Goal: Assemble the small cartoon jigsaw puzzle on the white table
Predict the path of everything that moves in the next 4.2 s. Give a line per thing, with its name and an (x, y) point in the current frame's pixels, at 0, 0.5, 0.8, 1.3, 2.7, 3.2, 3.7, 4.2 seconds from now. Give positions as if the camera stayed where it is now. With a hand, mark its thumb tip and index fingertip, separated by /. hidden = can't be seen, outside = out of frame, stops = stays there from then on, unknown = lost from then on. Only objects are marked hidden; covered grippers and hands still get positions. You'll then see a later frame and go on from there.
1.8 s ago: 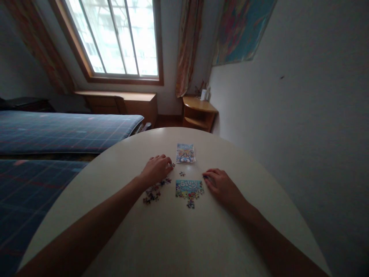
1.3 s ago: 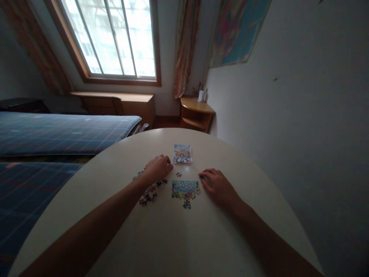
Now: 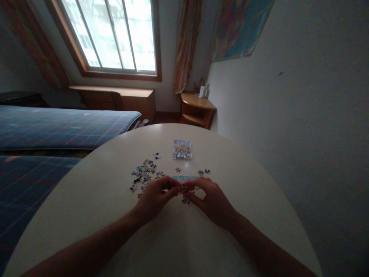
small multicolored jigsaw piece: (183, 187) (185, 188) (185, 189) (184, 192) (186, 205) stops
left hand: (181, 189)/(180, 190) (183, 191)/(186, 187) (181, 190)/(185, 188) (182, 192)/(186, 191) (177, 202)/(182, 204) (179, 216)/(191, 210) (179, 207)/(190, 205) (162, 175)/(163, 178)
right hand: (185, 193)/(182, 186) (182, 196)/(191, 193) (183, 196)/(190, 193) (185, 199)/(185, 195) (190, 211)/(188, 210) (197, 199)/(191, 197) (204, 179)/(198, 174) (196, 189)/(188, 183)

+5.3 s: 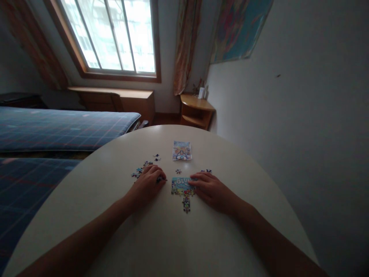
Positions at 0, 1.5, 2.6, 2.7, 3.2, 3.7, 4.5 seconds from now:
left hand: (164, 179)/(164, 180) (168, 180)/(172, 180) (148, 171)/(150, 167) (146, 171)/(147, 165) (153, 171)/(154, 159) (152, 170)/(154, 160) (152, 169)/(154, 168)

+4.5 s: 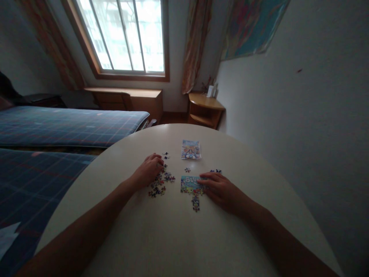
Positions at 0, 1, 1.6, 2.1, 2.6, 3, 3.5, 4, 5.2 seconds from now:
small dark patterned jigsaw piece: (162, 166) (189, 187) (193, 191) (201, 187) (204, 187) (203, 190) (204, 191) (206, 198) (206, 205)
left hand: (161, 167)/(163, 166) (191, 190)/(189, 186) (192, 189)/(188, 193) (190, 208)/(200, 195) (187, 202)/(198, 191) (187, 202)/(199, 191) (188, 205)/(199, 191) (192, 207)/(196, 194) (191, 206)/(196, 194)
right hand: (206, 189)/(197, 182) (191, 197)/(188, 185) (195, 196)/(186, 187) (204, 188)/(195, 184) (205, 190)/(200, 183) (205, 193)/(200, 186) (205, 196)/(201, 188) (207, 204)/(203, 196) (204, 215)/(206, 201)

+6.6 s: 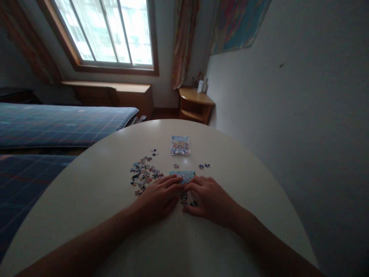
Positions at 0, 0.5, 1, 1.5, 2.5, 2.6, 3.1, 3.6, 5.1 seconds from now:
small multicolored jigsaw piece: (184, 202) (184, 202) (184, 202) (184, 202) (184, 202) (184, 202) (184, 202) (183, 200) (181, 211)
right hand: (186, 209)/(185, 194) (184, 206)/(185, 195) (186, 205)/(183, 197) (187, 205)/(183, 194) (186, 208)/(183, 197) (186, 206)/(184, 197) (187, 203)/(188, 201) (185, 201)/(187, 200) (186, 205)/(187, 206)

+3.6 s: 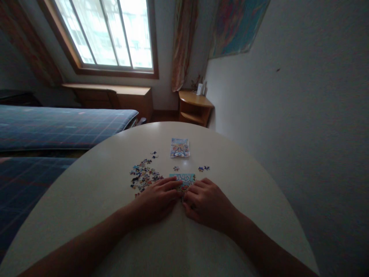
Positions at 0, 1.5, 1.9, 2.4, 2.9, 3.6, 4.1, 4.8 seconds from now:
small multicolored jigsaw piece: (183, 202) (181, 214) (181, 211) (183, 209) (184, 208) (183, 196) (196, 178) (200, 169)
left hand: (174, 198)/(183, 197) (177, 205)/(183, 193) (179, 208)/(184, 192) (182, 209)/(184, 194) (179, 209)/(184, 194) (182, 202)/(181, 203) (180, 202)/(182, 198) (177, 196)/(180, 193)
right hand: (185, 204)/(187, 203) (186, 208)/(187, 209) (184, 205)/(188, 208) (186, 204)/(191, 211) (185, 202)/(190, 209) (187, 193)/(188, 199) (199, 176)/(200, 181) (196, 210)/(191, 203)

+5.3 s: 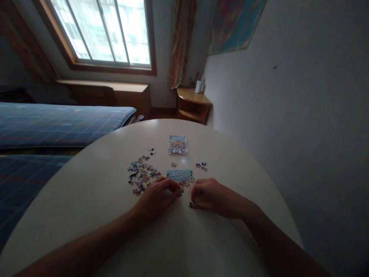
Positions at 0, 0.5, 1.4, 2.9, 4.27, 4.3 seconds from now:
small dark patterned jigsaw piece: (191, 204) (182, 187) (181, 189) stops
right hand: (195, 206)/(193, 204) (185, 185)/(182, 186) (183, 188)/(177, 186) (186, 192)/(181, 193) (185, 194)/(186, 194) (184, 195)/(186, 195)

